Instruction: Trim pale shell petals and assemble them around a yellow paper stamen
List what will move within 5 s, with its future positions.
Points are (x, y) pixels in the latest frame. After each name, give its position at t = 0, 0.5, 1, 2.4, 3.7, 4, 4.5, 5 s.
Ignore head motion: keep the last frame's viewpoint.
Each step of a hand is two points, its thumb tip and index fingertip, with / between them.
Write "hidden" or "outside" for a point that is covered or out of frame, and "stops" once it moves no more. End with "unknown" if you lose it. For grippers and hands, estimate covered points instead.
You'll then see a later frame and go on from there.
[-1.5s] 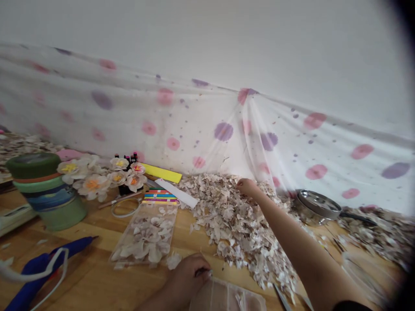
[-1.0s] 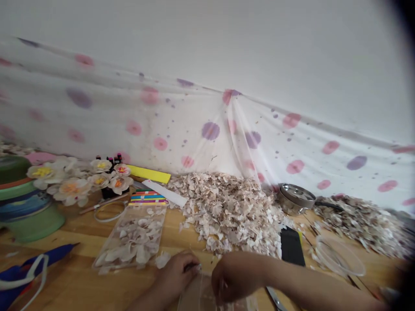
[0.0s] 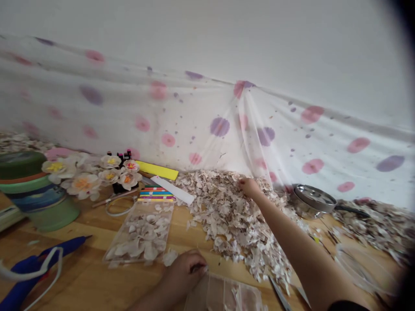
right hand: (237, 186)/(238, 183) (237, 254)/(227, 253) (233, 211)/(229, 208) (242, 177)/(240, 175) (223, 195)/(223, 192) (232, 188)/(232, 186) (226, 308)/(218, 305) (257, 233)/(265, 235)

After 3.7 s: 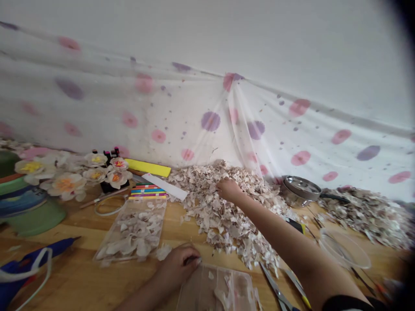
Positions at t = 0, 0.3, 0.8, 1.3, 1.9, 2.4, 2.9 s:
left hand: (198, 259)/(201, 263) (197, 259)/(200, 262) (199, 259)/(201, 264) (199, 259)/(201, 263) (198, 259)/(201, 264) (198, 258)/(201, 262) (186, 270)/(189, 275)
right hand: (215, 189)/(215, 186) (225, 182)/(225, 180) (217, 294)/(209, 292) (248, 223)/(256, 224) (230, 169)/(232, 166) (247, 214)/(243, 210) (301, 298)/(292, 294)

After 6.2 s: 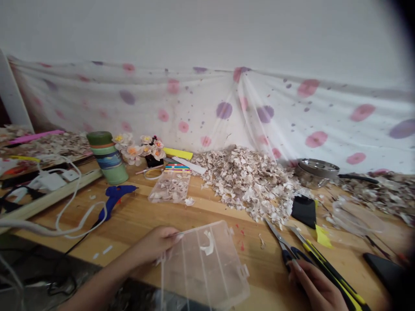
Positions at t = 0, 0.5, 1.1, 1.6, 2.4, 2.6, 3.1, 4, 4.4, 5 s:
clear plastic compartment box: (202, 265) (233, 244) stops
blue-handled scissors: (285, 247) (285, 247) (285, 247) (285, 247) (289, 253) (287, 251) (285, 254) (233, 284) (240, 281) (239, 278)
pale translucent shell petal: (189, 201) (189, 201) (199, 202) (237, 244) (221, 225) (220, 222) (218, 219) (226, 226) (236, 230) (236, 228)
left hand: (185, 233)/(178, 248) (193, 200)/(185, 212) (194, 202)/(191, 210) (228, 238)/(228, 244) (221, 232)/(219, 236) (219, 229)/(217, 235) (217, 228)/(214, 231) (222, 234)/(224, 242) (231, 238)/(236, 249) (233, 237)/(236, 246)

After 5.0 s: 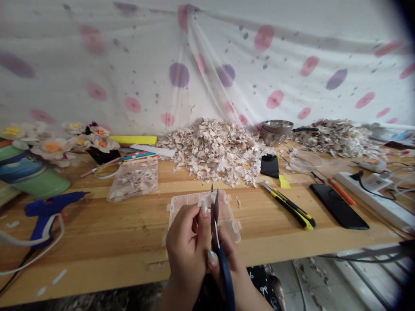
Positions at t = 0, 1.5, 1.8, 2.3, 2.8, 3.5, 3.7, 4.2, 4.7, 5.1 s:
blue-handled scissors: (218, 244) (255, 229) (248, 239) (259, 233) (241, 234) (227, 247) (226, 245) (227, 242) (230, 244) (234, 247)
pale translucent shell petal: (207, 201) (225, 251) (225, 252) (230, 220) (207, 199) (211, 207) (212, 206) (213, 209) (211, 213) (209, 217)
left hand: (205, 211)/(209, 218) (216, 246)/(214, 261) (218, 243)/(217, 258) (230, 227)/(228, 229) (202, 206)/(202, 204) (208, 214)/(210, 209) (209, 215)/(212, 211) (211, 217)/(213, 213) (210, 215)/(210, 220) (211, 218)/(209, 225)
right hand: (207, 257)/(206, 248) (238, 248)/(232, 234) (227, 248)/(233, 235) (234, 224)/(244, 216) (235, 254)/(225, 240) (218, 262)/(218, 257) (220, 261)/(218, 255) (221, 260)/(218, 252) (225, 265)/(229, 258) (229, 266)/(233, 260)

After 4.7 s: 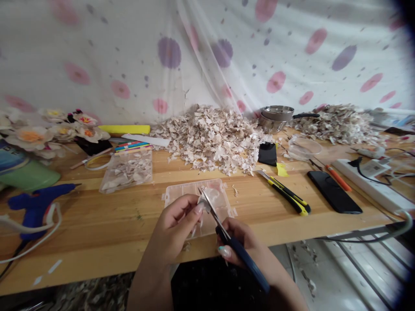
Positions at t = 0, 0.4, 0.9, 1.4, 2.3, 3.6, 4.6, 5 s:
blue-handled scissors: (224, 232) (228, 235) (229, 236) (230, 236) (237, 204) (229, 201) (204, 240) (204, 238)
pale translucent shell petal: (205, 202) (203, 206) (202, 208) (200, 213) (214, 207) (210, 205) (188, 197) (190, 196)
left hand: (203, 204)/(204, 209) (204, 207)/(204, 213) (204, 209)/(201, 217) (202, 214)/(198, 222) (210, 214)/(217, 200) (210, 209)/(210, 208) (183, 205)/(185, 199) (185, 205)/(189, 203)
right hand: (219, 253)/(224, 245) (222, 254)/(228, 246) (223, 256)/(230, 249) (226, 258)/(238, 247) (220, 208)/(228, 206) (213, 205)/(224, 200) (191, 263)/(192, 247) (195, 254)/(196, 246)

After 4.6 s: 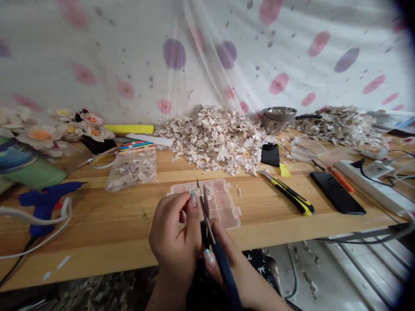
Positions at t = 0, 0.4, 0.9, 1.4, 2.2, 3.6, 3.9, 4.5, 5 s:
blue-handled scissors: (212, 238) (212, 235) (211, 232) (212, 232) (215, 233) (233, 242) (232, 241) (234, 242) (240, 241)
pale translucent shell petal: (196, 195) (199, 195) (198, 193) (195, 191) (193, 193) (205, 214) (207, 218) (205, 220) (206, 223)
left hand: (191, 203)/(194, 197) (194, 203)/(198, 200) (194, 199)/(199, 199) (193, 198)/(194, 196) (192, 198)/(192, 195) (204, 214)/(203, 218) (208, 217)/(205, 225) (205, 218)/(202, 225) (206, 225)/(204, 227)
right hand: (200, 258)/(200, 244) (205, 250)/(204, 243) (206, 246)/(210, 242) (199, 253)/(212, 243) (206, 253)/(216, 244) (237, 268)/(222, 254) (234, 263)/(224, 254) (240, 264)/(232, 258) (246, 263)/(246, 255)

